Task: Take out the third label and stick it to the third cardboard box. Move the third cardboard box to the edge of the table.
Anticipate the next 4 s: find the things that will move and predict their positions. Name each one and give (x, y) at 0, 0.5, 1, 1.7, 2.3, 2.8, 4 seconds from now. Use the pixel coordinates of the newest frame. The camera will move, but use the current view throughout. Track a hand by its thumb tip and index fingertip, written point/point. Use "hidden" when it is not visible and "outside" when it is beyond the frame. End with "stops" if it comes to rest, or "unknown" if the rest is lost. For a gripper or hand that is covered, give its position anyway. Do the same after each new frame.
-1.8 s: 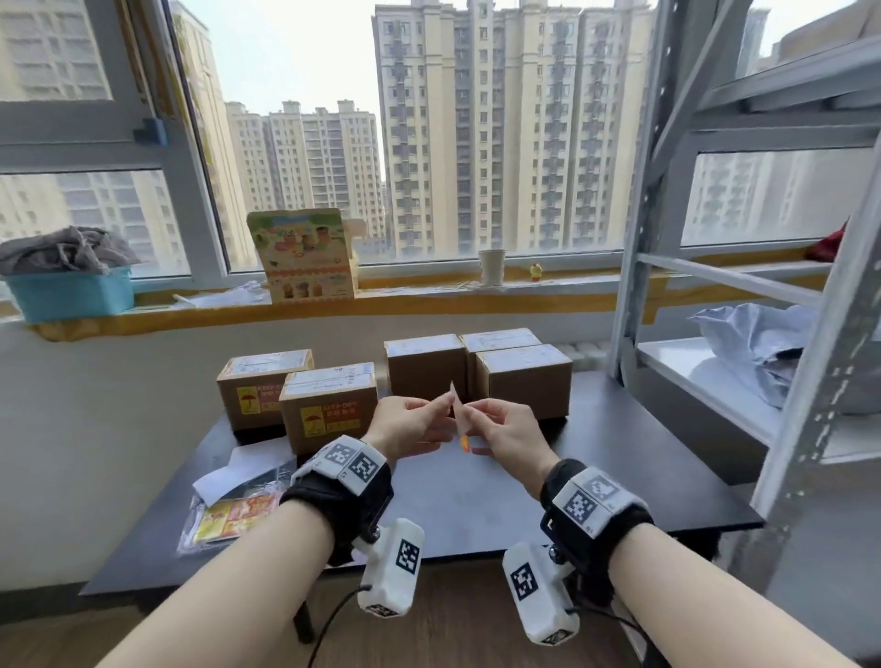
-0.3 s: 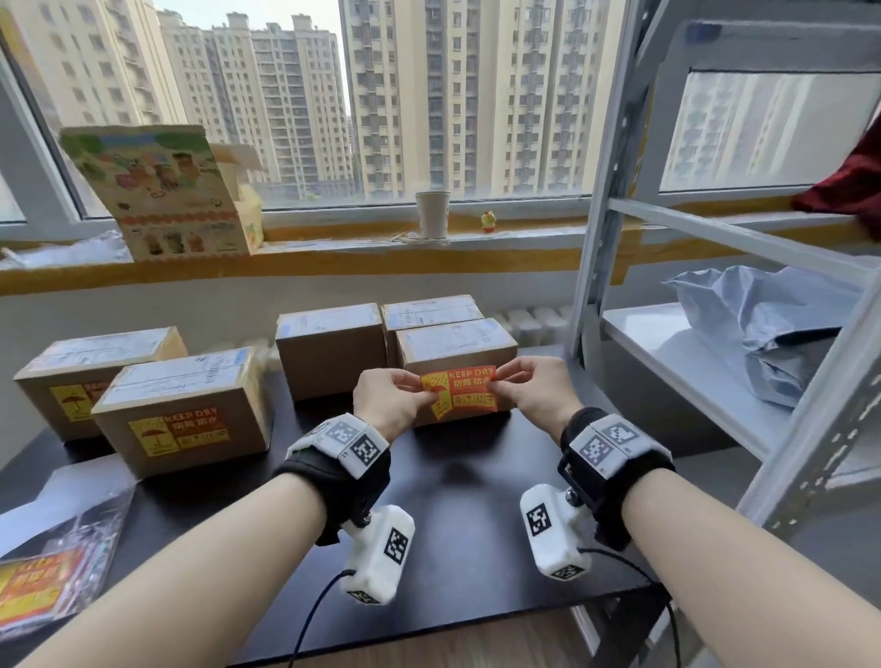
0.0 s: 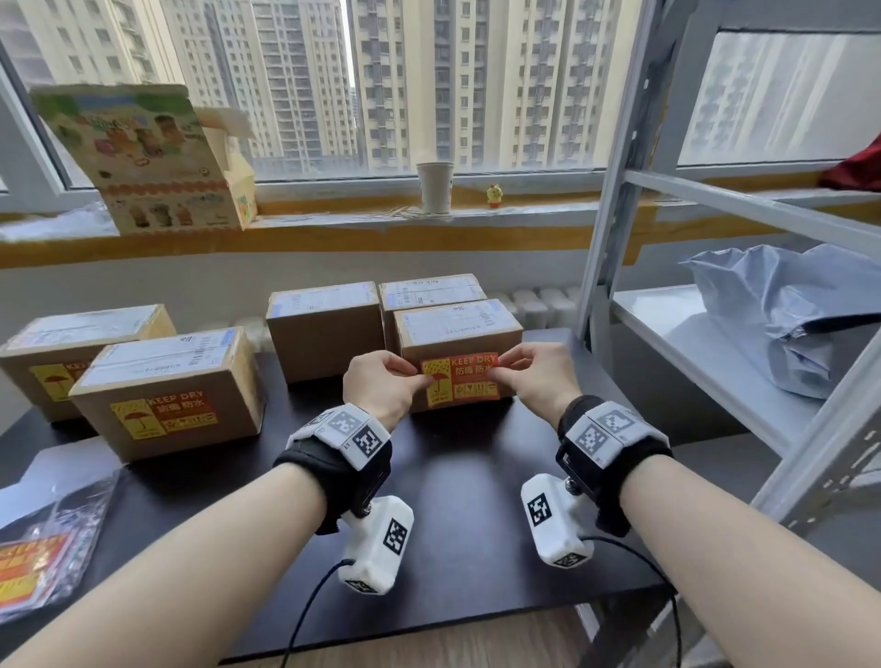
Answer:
red and yellow KEEP DRY label: (461, 379) (463, 378) (463, 376) (458, 375) (460, 377) (402, 387) (285, 445)
brown cardboard box: (460, 355) (460, 355) (460, 355) (460, 355) (457, 361) (413, 382) (319, 476)
left hand: (440, 373)/(421, 373) (440, 365)/(421, 372) (438, 361)/(421, 372) (430, 357)/(408, 373) (412, 382)/(422, 376) (333, 375)/(351, 380) (260, 453)/(275, 404)
right hand: (484, 373)/(492, 368) (481, 366)/(491, 366) (488, 362)/(493, 361) (485, 360)/(503, 362) (491, 374)/(509, 328) (462, 400)/(449, 341) (254, 525)/(286, 398)

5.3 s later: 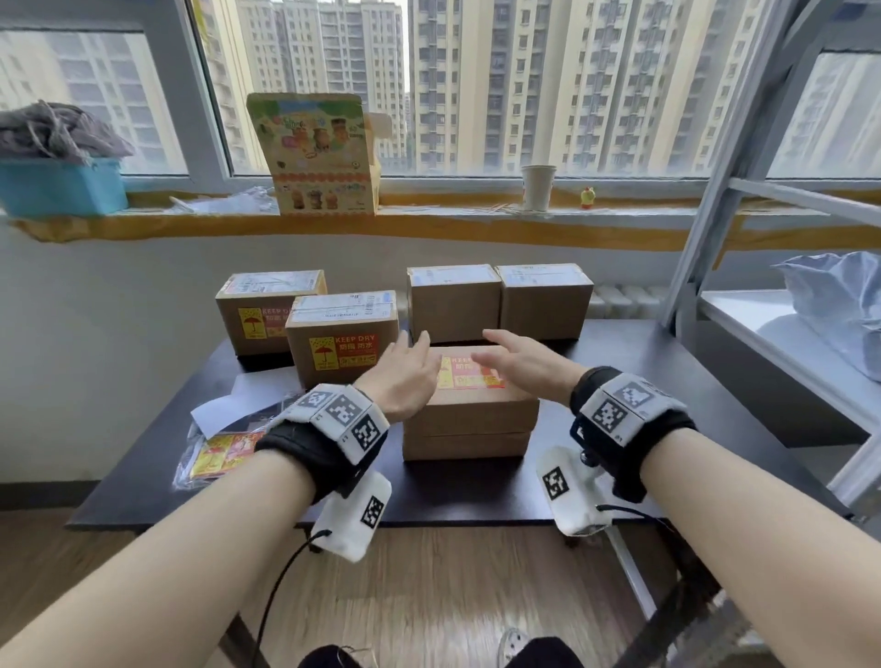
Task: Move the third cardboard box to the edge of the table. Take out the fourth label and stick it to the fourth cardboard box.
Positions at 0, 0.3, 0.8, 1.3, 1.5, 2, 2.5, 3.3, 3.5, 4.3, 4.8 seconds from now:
red and yellow KEEP DRY label: (468, 372) (467, 376) (462, 379) (460, 376) (461, 381) (458, 380) (467, 380) (647, 351) (658, 347) stops
brown cardboard box: (469, 405) (469, 405) (469, 405) (469, 405) (469, 405) (469, 405) (473, 409) (645, 347) (657, 342) (654, 335) (654, 335)
left hand: (429, 354)/(420, 346) (428, 355)/(423, 365) (446, 346)/(429, 355) (433, 339)/(430, 355) (439, 341)/(420, 354) (428, 336)/(425, 363) (403, 356)/(407, 390) (594, 316)/(605, 335) (611, 318)/(617, 331) (597, 302)/(595, 312) (430, 319)/(444, 317)
right hand: (470, 359)/(483, 337) (471, 346)/(484, 356) (457, 344)/(479, 350) (474, 336)/(487, 344) (466, 338)/(489, 355) (484, 338)/(483, 358) (525, 354)/(528, 384) (703, 366)/(703, 333) (715, 366)/(714, 331) (721, 323)/(733, 286) (531, 337)/(523, 300)

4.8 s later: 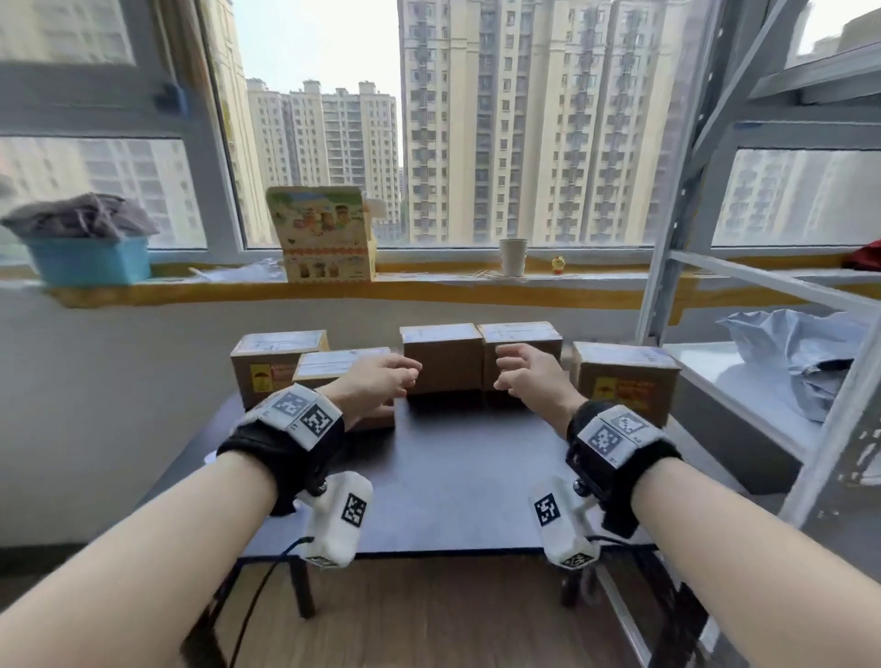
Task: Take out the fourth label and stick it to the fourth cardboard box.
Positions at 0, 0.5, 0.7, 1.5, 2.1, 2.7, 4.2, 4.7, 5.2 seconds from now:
clear plastic bag of labels: (249, 488) (249, 488) (249, 488) (269, 478) (298, 471) (290, 450) (284, 426) (277, 430) (224, 472)
red and yellow KEEP DRY label: hidden hidden hidden hidden hidden hidden (266, 441) (269, 449) (335, 436)
left hand: (413, 371)/(425, 369) (218, 457)/(234, 450) (191, 495)/(209, 483) (200, 499)/(209, 483) (253, 505)/(258, 491) (248, 465)/(247, 441) (228, 446)/(231, 436) (223, 456)/(230, 440) (181, 497)/(193, 478)
right hand: (498, 385)/(492, 354) (333, 465)/(334, 435) (307, 473)/(315, 445) (297, 460)/(305, 447) (337, 454)/(335, 447) (331, 435)/(318, 411) (309, 435)/(315, 414) (306, 435)/(311, 433) (358, 419)/(358, 418)

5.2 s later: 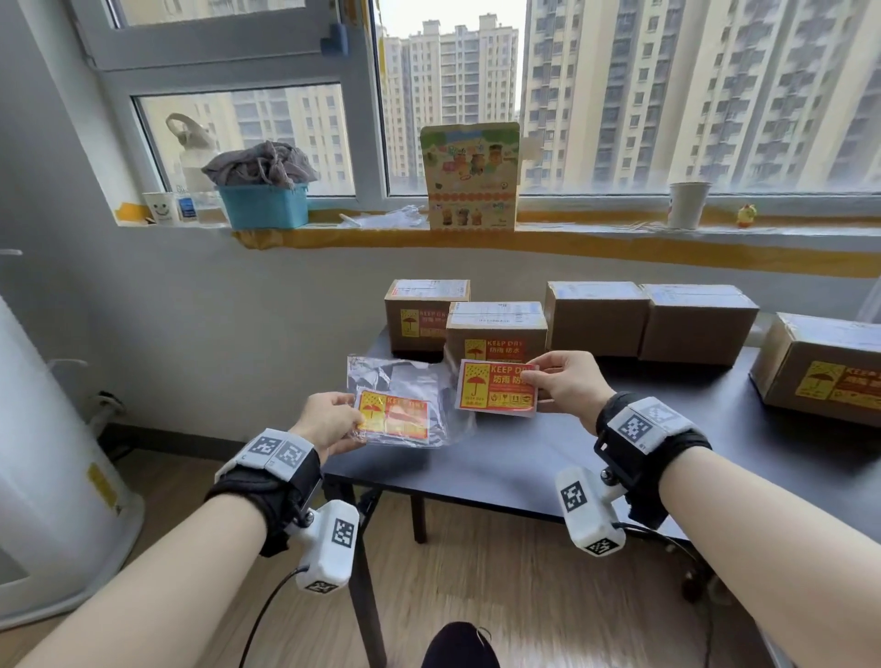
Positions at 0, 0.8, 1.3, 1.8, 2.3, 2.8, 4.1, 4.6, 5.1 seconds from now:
clear plastic bag of labels: (396, 406) (413, 429) stops
red and yellow KEEP DRY label: (497, 387) (486, 382) (446, 372) (436, 361) (453, 370) (492, 363) (532, 352) (583, 350) (643, 360)
white label backing paper: hidden hidden hidden hidden (428, 370) (407, 387) hidden (404, 379) (404, 379)
left hand: (358, 422)/(366, 406) (444, 380)/(445, 388) (429, 366)/(430, 372) (436, 370)/(437, 374) (418, 373)/(422, 376) (371, 398)/(372, 396) (434, 355)/(436, 357) (600, 358)/(586, 369) (605, 368)/(609, 368)
right hand: (523, 373)/(521, 372) (511, 366)/(510, 364) (449, 372)/(451, 364) (433, 376)/(435, 377) (458, 374)/(455, 375) (513, 364)/(506, 363) (549, 357)/(545, 357) (588, 374)/(584, 369) (659, 369)/(664, 355)

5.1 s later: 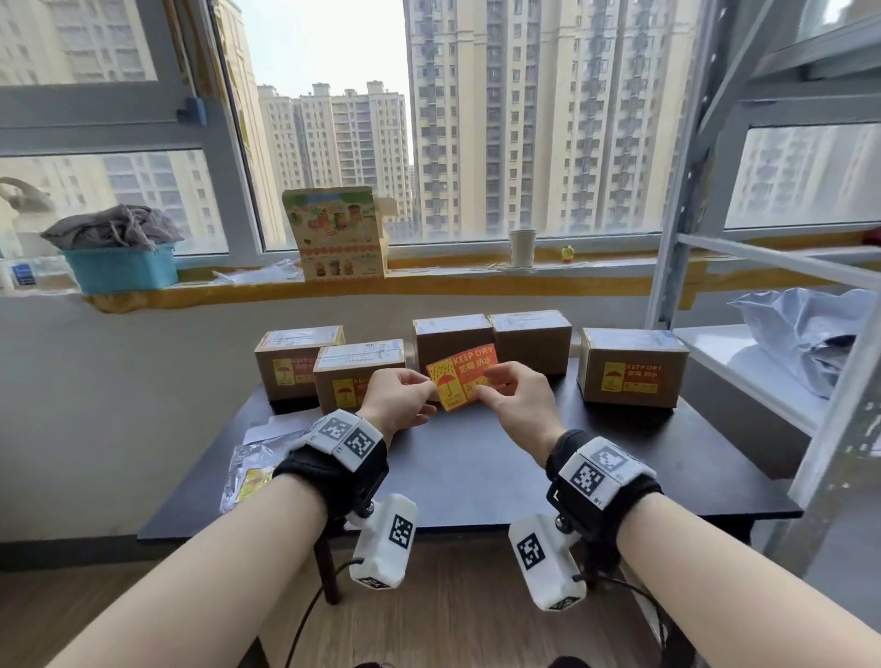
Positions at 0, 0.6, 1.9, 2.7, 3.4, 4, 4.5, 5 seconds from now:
red and yellow KEEP DRY label: (464, 377) (466, 355) (468, 287) (490, 274) (511, 329) (492, 348) (482, 354) (475, 397)
brown cardboard box: (453, 337) (453, 337) (457, 346) (460, 340) (476, 420) (474, 436) stops
left hand: (436, 387)/(438, 387) (434, 356)/(437, 359) (416, 303)/(416, 324) (408, 301)/(424, 317) (434, 409)/(430, 378) (438, 409)/(427, 397) (451, 358)/(443, 378) (446, 398)/(438, 408)
right hand: (476, 383)/(481, 371) (494, 358)/(493, 362) (486, 286)/(485, 296) (511, 288)/(505, 288) (534, 358)/(535, 345) (514, 370)/(513, 361) (510, 356)/(508, 366) (499, 392)/(504, 409)

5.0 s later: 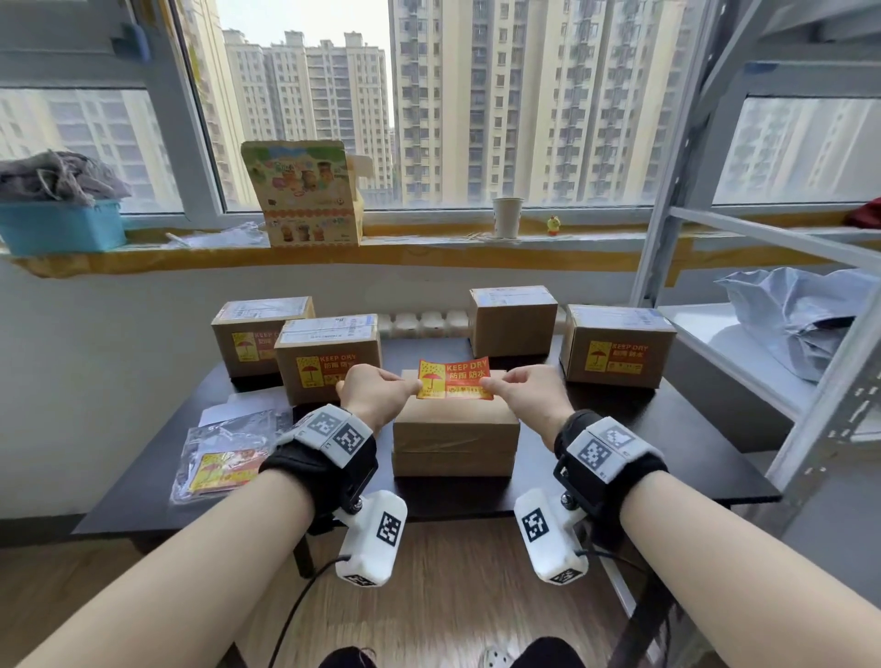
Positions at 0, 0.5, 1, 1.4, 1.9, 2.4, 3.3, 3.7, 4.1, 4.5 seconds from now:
red and yellow KEEP DRY label: (454, 379) (455, 389) (454, 392) (454, 393) (452, 393) (462, 392) (454, 399) (449, 398) (456, 397) (453, 411)
left hand: (423, 379)/(414, 390) (425, 384)/(415, 400) (432, 385)/(409, 399) (420, 365)/(408, 363) (450, 406)/(447, 375) (420, 379)/(412, 368) (435, 368)/(423, 377) (422, 359)/(419, 381) (426, 360)/(421, 369) (447, 399)/(447, 371)
right hand: (481, 374)/(485, 392) (482, 387)/(489, 401) (475, 387)/(486, 406) (458, 385)/(482, 363) (435, 463)/(452, 366) (461, 372)/(484, 362) (465, 363)/(474, 372) (468, 354)/(469, 378) (467, 354)/(470, 368) (453, 389)/(457, 366)

